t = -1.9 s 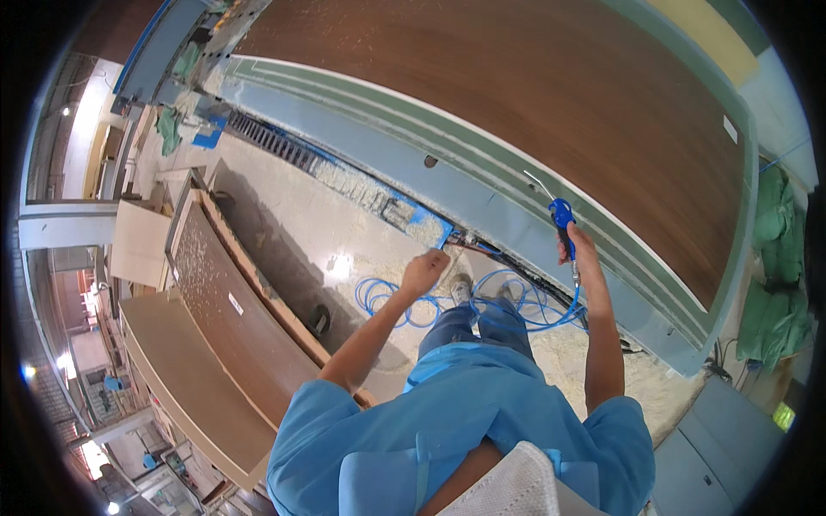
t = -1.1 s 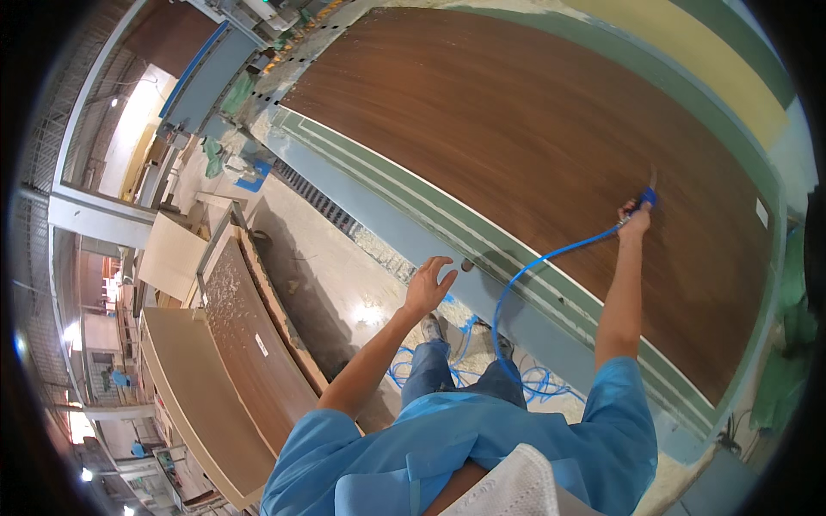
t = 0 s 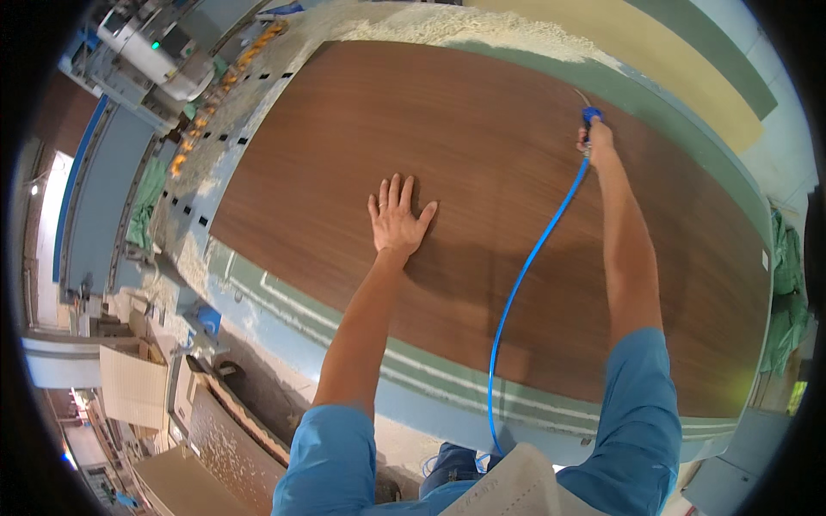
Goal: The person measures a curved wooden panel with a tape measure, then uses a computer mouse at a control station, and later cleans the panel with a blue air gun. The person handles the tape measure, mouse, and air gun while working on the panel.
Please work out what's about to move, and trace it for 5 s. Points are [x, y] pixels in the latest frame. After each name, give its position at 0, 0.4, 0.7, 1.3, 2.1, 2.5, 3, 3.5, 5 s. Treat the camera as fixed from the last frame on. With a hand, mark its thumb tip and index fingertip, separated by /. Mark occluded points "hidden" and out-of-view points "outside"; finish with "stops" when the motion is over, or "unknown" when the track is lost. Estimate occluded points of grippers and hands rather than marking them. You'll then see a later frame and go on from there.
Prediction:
blue air gun with hose: [590, 119] [556, 88] [612, 110] [488, 61] [398, 45] [453, 43] [442, 34] [391, 42] [723, 220]
right hand: [593, 116]/[582, 124] [560, 85]/[553, 92] [602, 102]/[592, 106] [491, 58]/[486, 63] [401, 51]/[411, 52] [454, 50]/[462, 52] [439, 35]/[440, 46] [387, 43]/[389, 54] [715, 214]/[713, 226]

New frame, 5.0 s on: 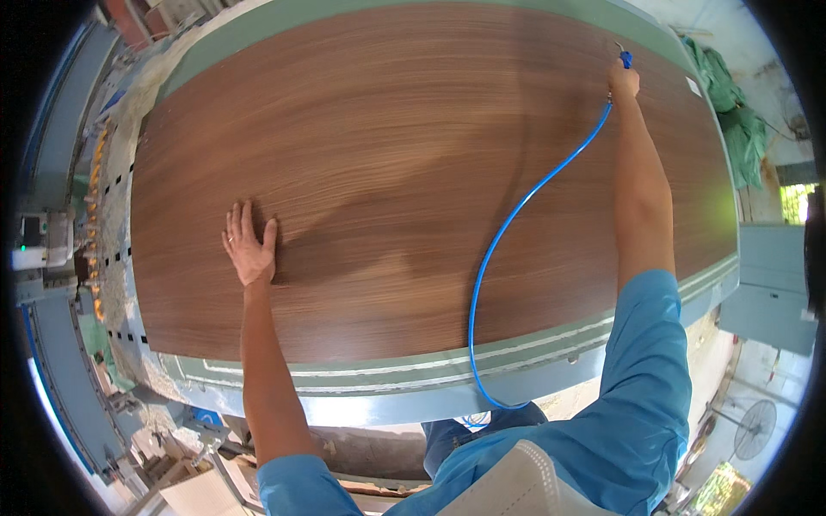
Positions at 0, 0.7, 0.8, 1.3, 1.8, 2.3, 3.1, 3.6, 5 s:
blue air gun with hose: [626, 59] [651, 141] [583, 178] [318, 106] [170, 269] [368, 406] [247, 403] [191, 384] [134, 217]
left hand: [271, 221]/[246, 203] [275, 220]/[254, 207] [281, 215]/[257, 199] [208, 303]/[190, 293] [210, 325]/[191, 311] [409, 476]/[408, 473] [348, 465]/[350, 459] [309, 485]/[312, 482] [291, 476]/[297, 473]
right hand: [613, 57]/[617, 70] [660, 149]/[648, 158] [600, 182]/[588, 196] [317, 101]/[311, 119] [173, 268]/[192, 281] [375, 406]/[384, 418] [249, 413]/[265, 394] [198, 393]/[199, 380] [135, 222]/[141, 211]

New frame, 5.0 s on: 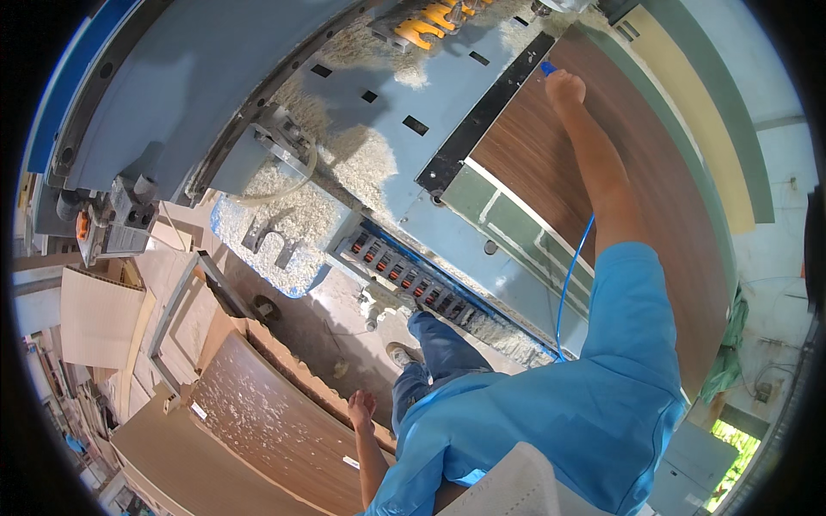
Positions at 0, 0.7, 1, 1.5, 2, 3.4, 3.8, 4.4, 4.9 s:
blue air gun with hose: [547, 70] [545, 59] [552, 59] [571, 144] [622, 280] [659, 303] [670, 181] [705, 246] [669, 395]
left hand: [358, 389]/[361, 388] [356, 419]/[360, 419] [359, 432]/[361, 434] [344, 407]/[349, 407] [339, 374]/[342, 374] [634, 283]/[637, 262] [638, 288]/[639, 267] [631, 281]/[631, 263] [640, 289]/[640, 273]
right hand: [553, 77]/[558, 79] [544, 68]/[554, 72] [547, 65]/[560, 70] [586, 139]/[585, 163] [620, 287]/[610, 306] [663, 306]/[648, 311] [674, 180]/[662, 182] [703, 249]/[695, 252] [670, 402]/[660, 409]

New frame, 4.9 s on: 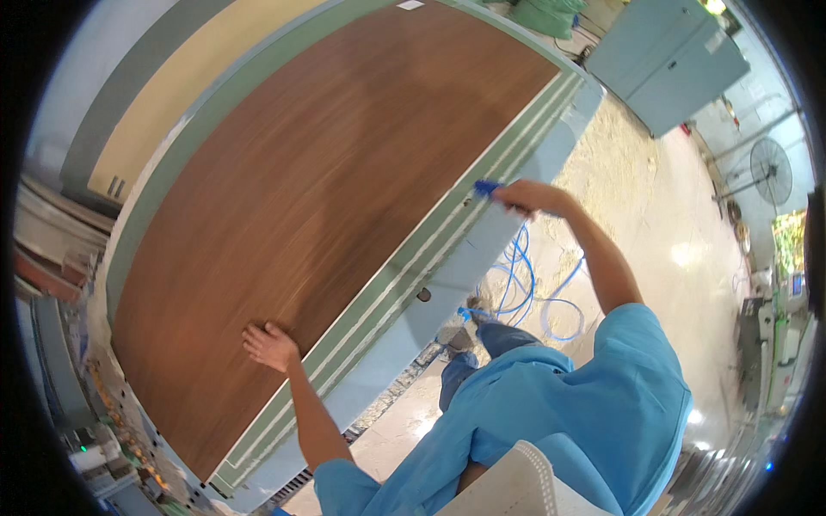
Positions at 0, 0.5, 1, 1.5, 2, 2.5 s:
blue air gun with hose: [487, 188] [586, 122] [516, 27] [379, 8] [366, 64] [616, 164]
left hand: [267, 323]/[248, 325] [410, 153]/[388, 142] [422, 111]/[401, 101] [426, 112]/[403, 104] [418, 106]/[400, 98] [465, 154]/[449, 137]
right hand: [502, 187]/[515, 205] [582, 126]/[590, 140] [514, 25]/[521, 41] [377, 5]/[381, 16] [375, 58]/[392, 74] [618, 168]/[618, 187]

